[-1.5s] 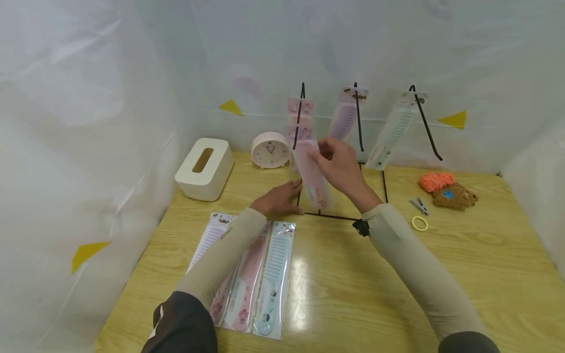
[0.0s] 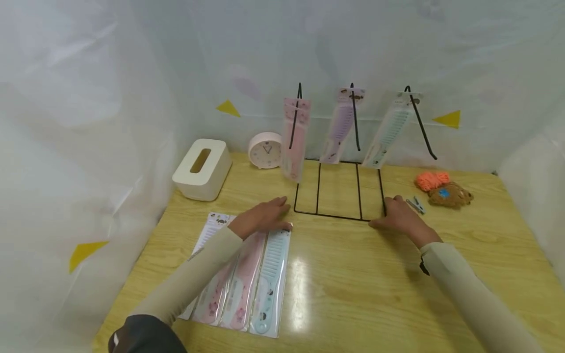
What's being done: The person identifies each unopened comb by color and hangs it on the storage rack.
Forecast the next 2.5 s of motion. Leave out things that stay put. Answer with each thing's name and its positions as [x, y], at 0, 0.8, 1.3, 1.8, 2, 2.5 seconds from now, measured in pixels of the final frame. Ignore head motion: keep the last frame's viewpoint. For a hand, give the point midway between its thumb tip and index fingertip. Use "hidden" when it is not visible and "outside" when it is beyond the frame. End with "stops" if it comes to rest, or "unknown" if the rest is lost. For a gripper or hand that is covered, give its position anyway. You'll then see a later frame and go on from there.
blue packaged comb: [271, 278] [288, 284] [346, 230] [392, 196] [398, 192] [390, 173]
left hand: [294, 216] [300, 227] [366, 192] [423, 160] [429, 154] [420, 135]

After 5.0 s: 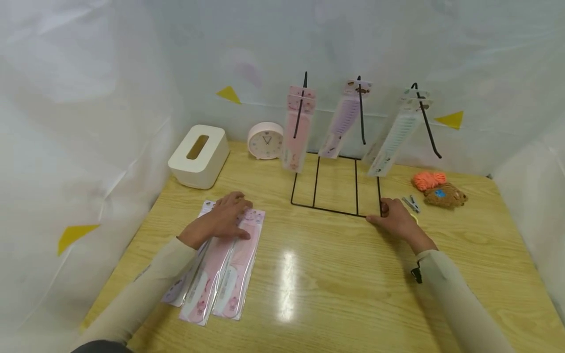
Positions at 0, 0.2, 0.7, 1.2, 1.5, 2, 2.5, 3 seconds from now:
pink packaged comb: [240, 264] [240, 264] [247, 258] [270, 230] [282, 210] [291, 185] [293, 170] [299, 147]
left hand: [253, 223] [254, 222] [261, 219] [280, 196] [286, 176] [293, 153] [294, 144] [296, 127]

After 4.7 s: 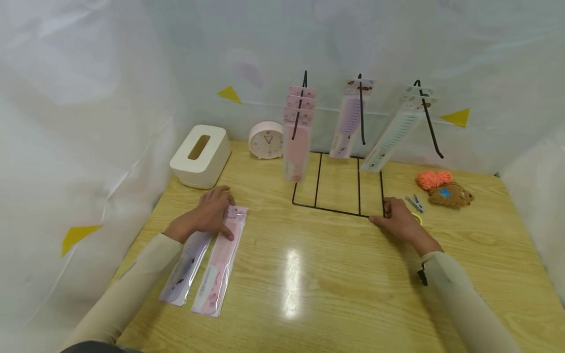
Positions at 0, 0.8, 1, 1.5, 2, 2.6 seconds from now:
pink packaged comb: [221, 260] [261, 213] [275, 200] [284, 188] [291, 170] [294, 154]
left hand: [236, 222] [271, 186] [282, 170] [291, 155] [295, 144] [296, 138]

